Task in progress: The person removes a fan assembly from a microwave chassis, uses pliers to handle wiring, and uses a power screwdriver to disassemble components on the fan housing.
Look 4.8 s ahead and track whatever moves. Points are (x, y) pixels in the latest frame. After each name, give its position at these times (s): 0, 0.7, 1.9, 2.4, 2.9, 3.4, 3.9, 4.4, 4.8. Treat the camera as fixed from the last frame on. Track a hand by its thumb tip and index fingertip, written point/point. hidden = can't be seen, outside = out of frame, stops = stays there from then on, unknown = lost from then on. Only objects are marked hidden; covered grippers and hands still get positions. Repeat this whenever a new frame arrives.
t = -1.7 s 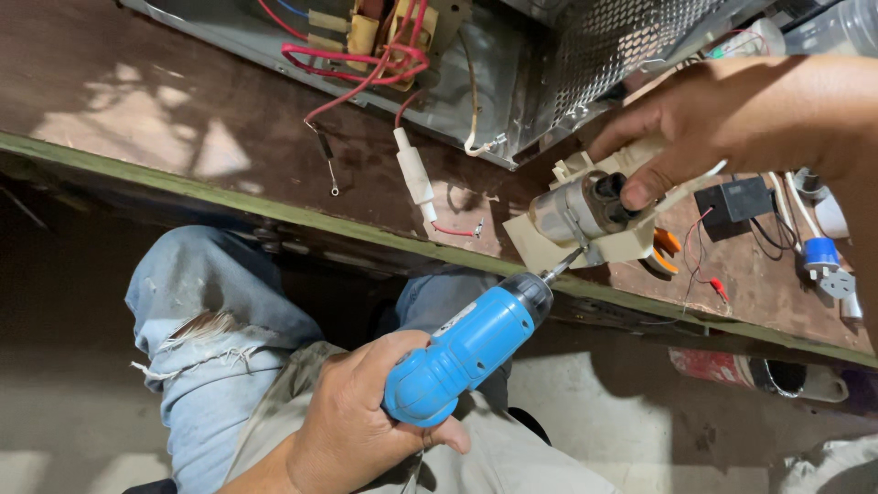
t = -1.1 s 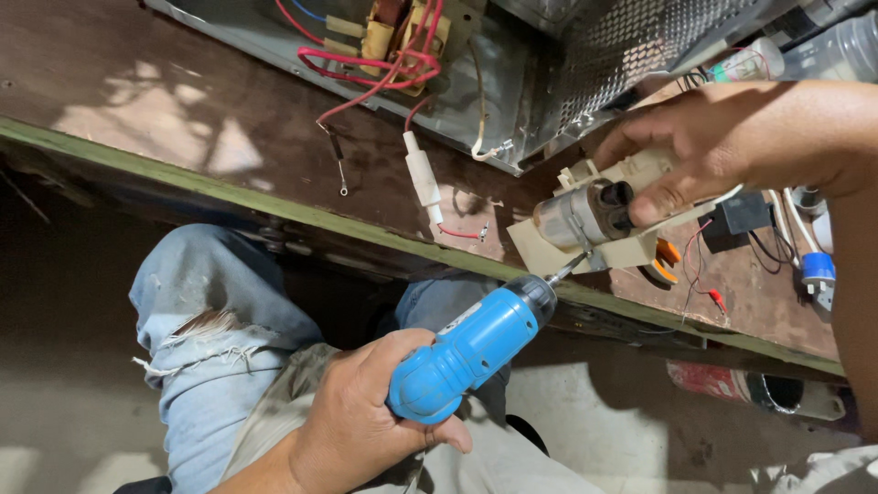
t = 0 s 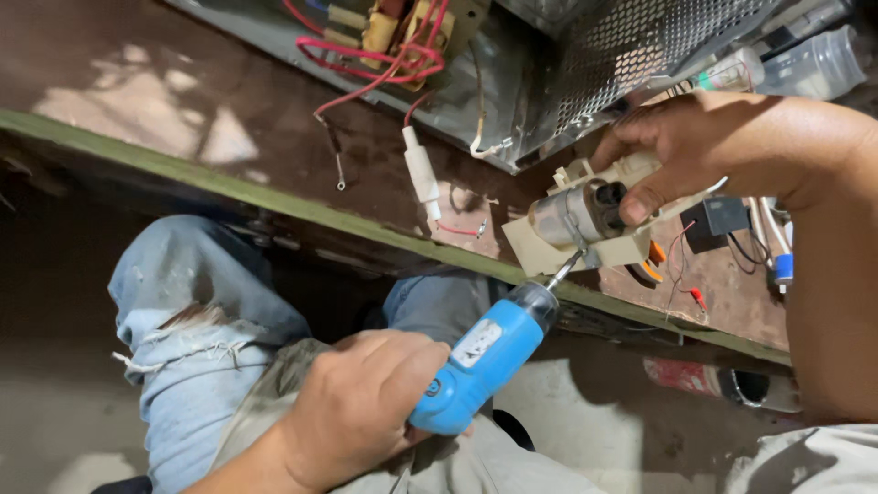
blue cordless screwdriver: (483, 360) (469, 330) (420, 346) outside (516, 422) (705, 247) (686, 212) (721, 256) (721, 256)
cream plastic fan assembly with capacitor: (610, 203) (612, 193) (626, 181) (665, 191) (721, 204) (721, 204) (708, 194) (681, 194) (680, 188)
curved metal clamp strap: (573, 231) (575, 229) hidden hidden (617, 251) (617, 251) (613, 248) (628, 269) hidden
left hand: (466, 420)/(447, 350) (474, 399)/(437, 349) (402, 434)/(375, 347) outside unknown
right hand: (622, 220)/(600, 176) (626, 212)/(602, 173) (604, 290)/(628, 271) unknown

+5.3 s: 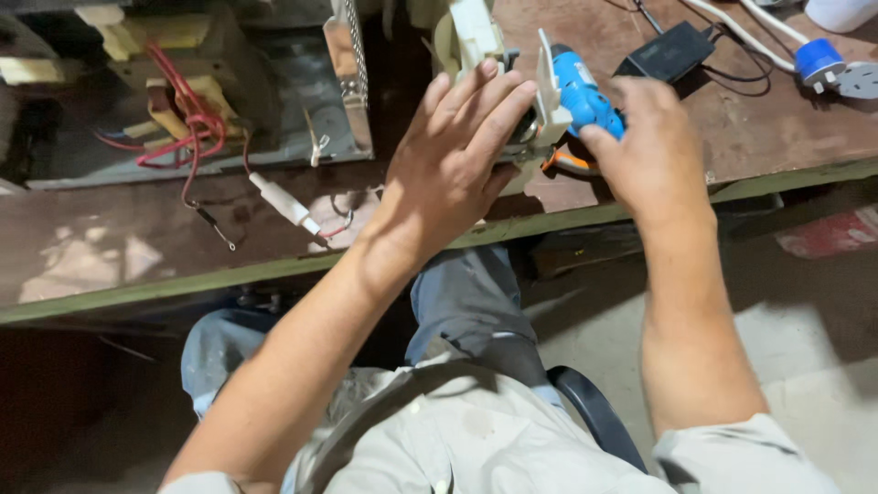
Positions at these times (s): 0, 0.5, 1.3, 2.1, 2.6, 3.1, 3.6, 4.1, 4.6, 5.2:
blue cordless screwdriver: (584, 102) (573, 111) (573, 111) (686, 72) (572, 299) (560, 295) (559, 292) (582, 276) (589, 277) (589, 280)
cream plastic fan assembly with capacitor: (505, 75) (505, 88) (494, 91) (489, 93) (493, 104) (493, 104) (493, 104) (544, 102) (554, 90) (547, 80)
curved metal clamp strap: hidden hidden (511, 156) (503, 152) (501, 151) (501, 151) (501, 151) (535, 138) (547, 134) (553, 138)
left hand: (506, 163)/(527, 89) (489, 161)/(529, 90) (494, 161)/(512, 93) (515, 196)/(516, 172) (546, 217)/(562, 204) (540, 205)/(557, 218) (541, 202)/(567, 207) (515, 156)/(544, 70) (555, 135)/(541, 89) (553, 131)/(553, 91)
right hand: (591, 131)/(610, 90) (571, 136)/(594, 94) (559, 158)/(565, 144) (660, 103)/(689, 93) (551, 360)/(602, 321) (528, 357)/(591, 316) (527, 358)/(598, 324) (547, 336)/(588, 311) (548, 330)/(593, 306) (553, 334)/(598, 305)

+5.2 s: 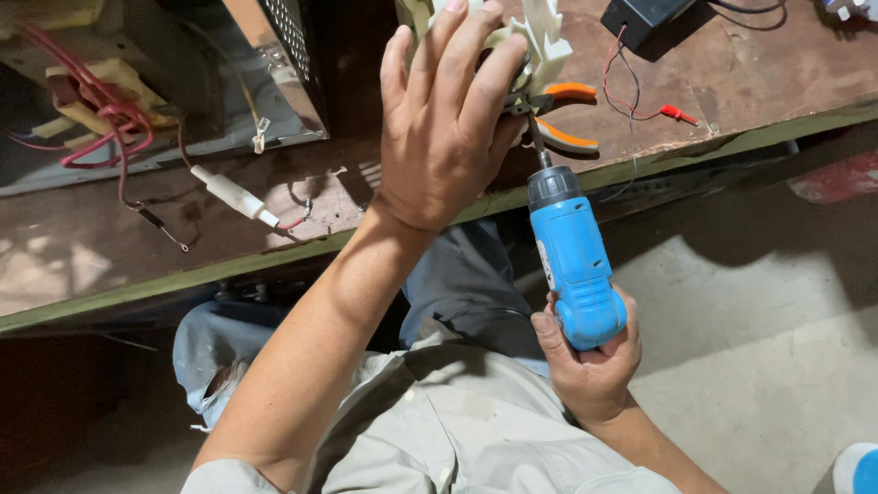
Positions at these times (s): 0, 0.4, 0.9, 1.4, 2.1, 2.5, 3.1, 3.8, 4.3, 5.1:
blue cordless screwdriver: (575, 261) (579, 268) (600, 80) (590, 67) stops
cream plastic fan assembly with capacitor: (508, 34) (480, 33) (474, 20) (475, 24) (464, 26) (458, 32) (462, 39) (456, 38) (474, 36) (470, 31)
curved metal clamp strap: (523, 104) (526, 108) (530, 113) (533, 117) (500, 119) (508, 111) (511, 97) (521, 92) (517, 92) (520, 100)
left hand: (522, 97)/(518, 48) (532, 96)/(533, 89) (537, 107)/(508, 121) (524, 115)/(518, 113) (477, 127)/(448, 56) (481, 140)/(435, 106) (476, 130)/(443, 81) (447, 129)/(395, 62) (473, 91)/(488, 48) (477, 120)/(494, 52)
right hand: (539, 319)/(587, 285) (551, 328)/(599, 291) (579, 140)/(628, 61) (529, 128)/(532, 110) (522, 118)/(528, 115) (531, 108)/(537, 108) (533, 85)/(541, 88) (542, 80)/(553, 82) (534, 82)/(551, 78) (538, 96)/(549, 88)

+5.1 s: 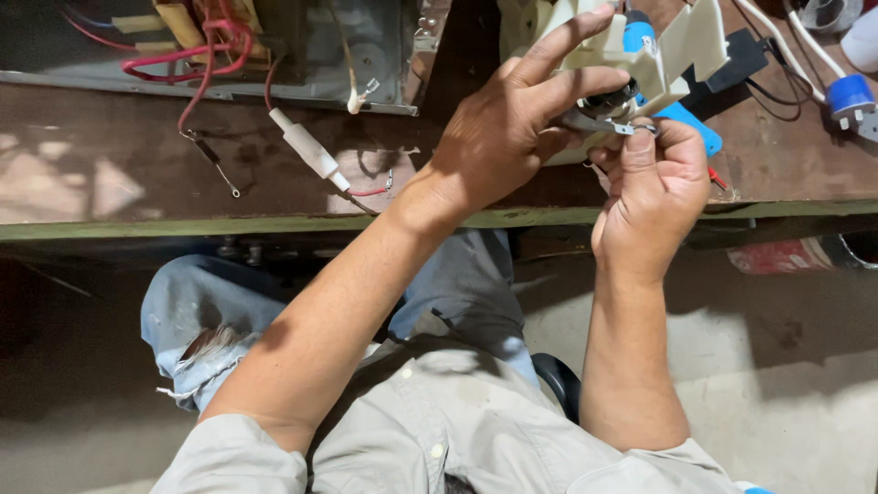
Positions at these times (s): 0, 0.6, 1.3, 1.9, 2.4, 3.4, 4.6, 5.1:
cream plastic fan assembly with capacitor: (604, 52) (602, 54) (606, 46) (596, 54) (590, 54) (589, 53) (622, 31) (591, 68)
curved metal clamp strap: (617, 128) (615, 128) (617, 127) (607, 131) (603, 136) (583, 144) (611, 154) (594, 141)
left hand: (566, 135)/(620, 78) (592, 125)/(618, 80) (605, 135)/(613, 83) (597, 131)/(596, 92) (560, 163)/(532, 128) (549, 142)/(539, 116) (600, 84)/(592, 103) (512, 117)/(481, 146)
right hand: (642, 128)/(646, 123) (635, 131)/(637, 143) (630, 141)/(644, 131) (630, 134)/(631, 129) (627, 137)/(634, 129) (598, 161)/(612, 155) (609, 158)/(605, 154) (615, 152)/(627, 135)

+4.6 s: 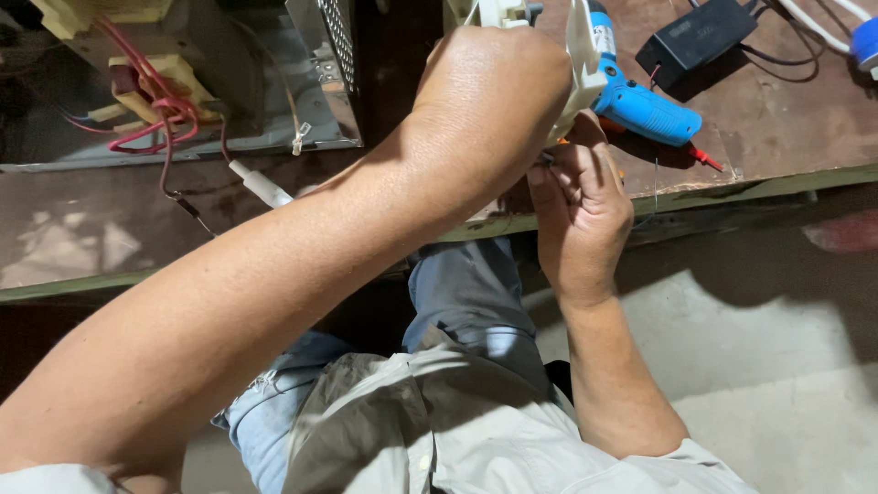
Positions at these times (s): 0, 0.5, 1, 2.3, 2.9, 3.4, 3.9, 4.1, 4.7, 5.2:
cream plastic fan assembly with capacitor: (535, 34) (519, 74) (526, 117) (523, 125) (519, 121) (519, 126) (515, 122) (514, 122) (516, 120) (520, 117)
curved metal clamp strap: (543, 158) (537, 145) (551, 204) (543, 228) (540, 224) (546, 222) (542, 220) (540, 219) (543, 214) (548, 213)
left hand: (535, 88)/(529, 108) (424, 139)/(402, 170) (500, 238)/(483, 210) (542, 221)/(543, 224) (532, 223)/(532, 221) (520, 217)/(526, 221) (507, 203)/(521, 216) (509, 201)/(522, 218) (505, 202)/(517, 219) (506, 202)/(521, 211)
right hand: (538, 163)/(540, 158) (557, 153)/(571, 134) (573, 201)/(572, 192) (567, 226)/(570, 221) (564, 232)/(570, 226) (573, 212)/(572, 207) (566, 222)/(564, 222) (561, 221)/(559, 222) (571, 215)/(562, 212) (574, 213)/(564, 208)

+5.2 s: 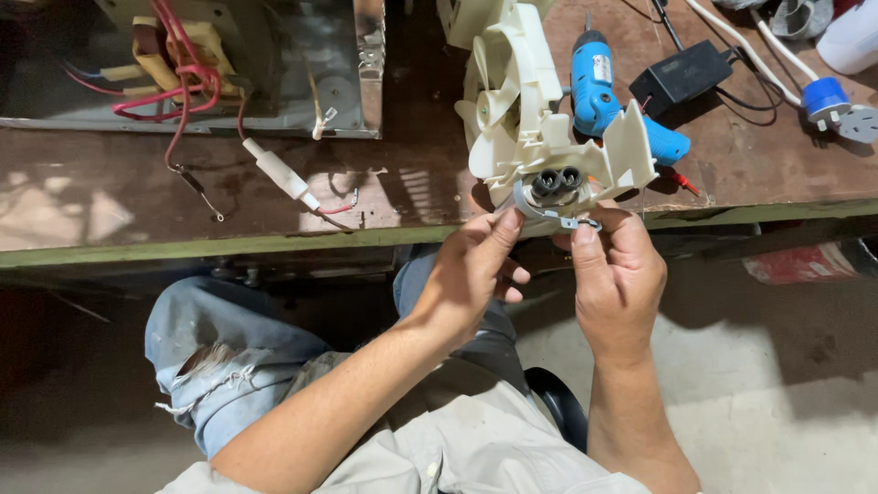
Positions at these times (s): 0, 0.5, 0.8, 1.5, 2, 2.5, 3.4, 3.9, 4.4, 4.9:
left hand: (520, 204)/(524, 216) (517, 205)/(523, 220) (548, 208)/(528, 220) (552, 210)/(526, 229) (549, 217)/(542, 193) (542, 216)/(544, 207) (556, 210)/(548, 217) (553, 211)/(553, 209) (553, 214)/(559, 205) (549, 225)/(556, 207)
right hand: (583, 218)/(572, 214) (592, 212)/(588, 211) (593, 209)/(594, 211) (593, 214)/(595, 219) (590, 216)/(597, 208) (585, 221)/(591, 210) (591, 226)/(593, 208) (580, 229)/(592, 209) (586, 229)/(590, 213) (573, 230)/(586, 215)

